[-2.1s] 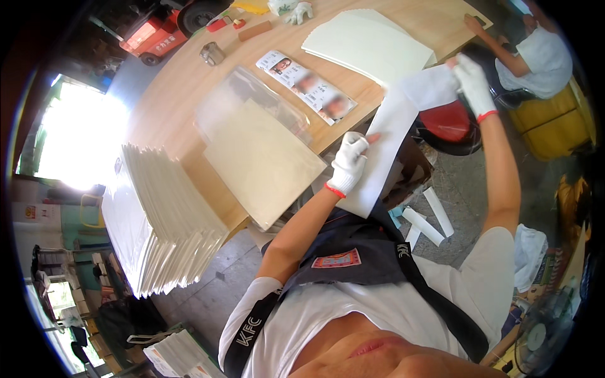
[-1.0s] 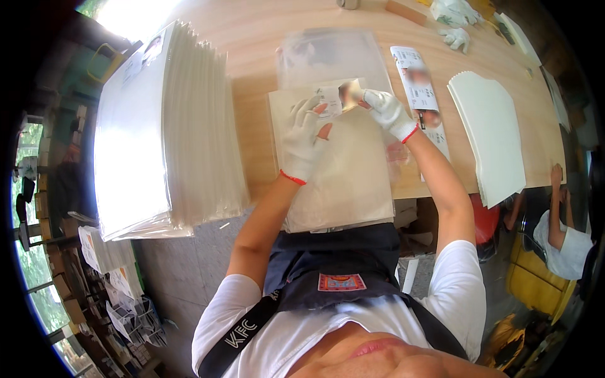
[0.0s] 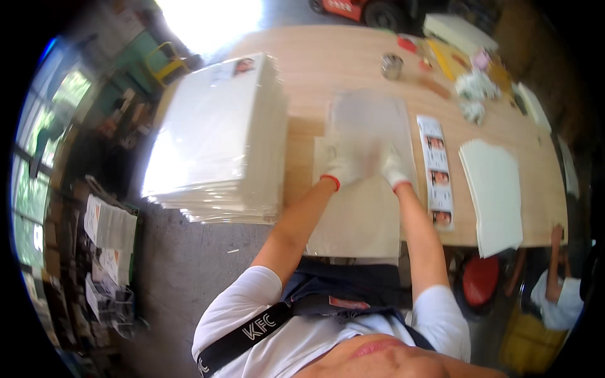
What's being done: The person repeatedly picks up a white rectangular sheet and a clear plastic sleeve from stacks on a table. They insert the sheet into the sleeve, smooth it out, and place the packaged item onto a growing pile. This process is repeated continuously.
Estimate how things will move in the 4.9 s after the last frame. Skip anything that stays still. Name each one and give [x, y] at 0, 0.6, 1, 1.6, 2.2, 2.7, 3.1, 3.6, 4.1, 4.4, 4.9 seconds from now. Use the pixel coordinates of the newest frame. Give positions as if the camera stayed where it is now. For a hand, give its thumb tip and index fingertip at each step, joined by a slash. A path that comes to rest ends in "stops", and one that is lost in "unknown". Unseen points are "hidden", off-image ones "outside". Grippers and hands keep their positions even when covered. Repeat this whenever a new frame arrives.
cream sheet in clear sleeve: [355, 197] [356, 195] [270, 159] [199, 141] stops
portrait sticker label: [369, 159] [369, 153] [313, 68] [232, 72] stops
white rectangular sheet: [493, 194] [493, 194] [493, 194] [493, 194] [493, 194] [493, 187] [463, 202] [399, 265] [399, 242] [395, 239] [390, 245]
clear plastic sleeve: [369, 123] [369, 123] [369, 123] [369, 123] [369, 123] [369, 123] [351, 148] [351, 150] [355, 152] [361, 157] [360, 166]
left hand: [355, 167]/[350, 148] [324, 233]/[320, 222] [218, 216]/[202, 194] [147, 203]/[145, 192] [275, 247]/[279, 240] [335, 218]/[341, 205] [351, 198]/[351, 184] [332, 196]/[341, 189] [324, 190]/[334, 182] [325, 194]/[338, 180] [350, 202]/[364, 195]
right hand: [376, 155]/[379, 141] [412, 233]/[403, 239] [362, 200]/[355, 201] [318, 176]/[312, 186] [491, 243]/[484, 247] [515, 223]/[510, 224] [494, 253]/[492, 244] [457, 292]/[448, 274] [435, 286]/[435, 272] [417, 288]/[415, 276] [410, 295]/[409, 277]

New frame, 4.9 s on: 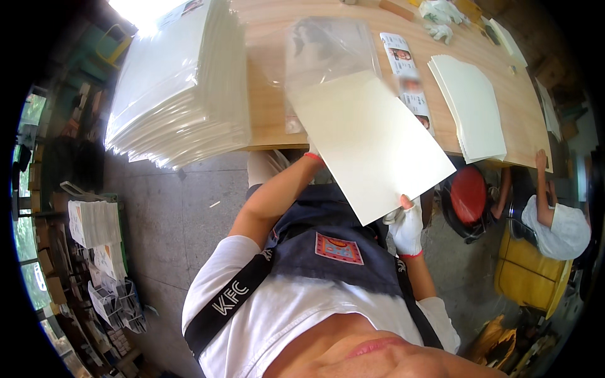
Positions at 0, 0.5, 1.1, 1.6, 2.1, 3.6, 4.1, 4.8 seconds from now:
white rectangular sheet: [372, 144] [357, 144] [326, 90] [330, 87] [328, 96] [303, 96] stops
clear plastic sleeve: [331, 83] [334, 95] [328, 97] [332, 96] [328, 105] [303, 102] stops
left hand: [324, 113]/[338, 106] [316, 149]/[331, 144] [323, 164]/[329, 163] [292, 162]/[298, 162] [277, 165]/[278, 161] [327, 135]/[331, 114] [383, 131]/[388, 132] [391, 123]/[393, 125]
right hand: [404, 199]/[398, 181] [389, 196]/[386, 184] [347, 147]/[336, 142] [302, 165]/[305, 159] [430, 199]/[430, 202] [413, 131]/[414, 119] [407, 126]/[411, 126] [403, 129]/[404, 124]

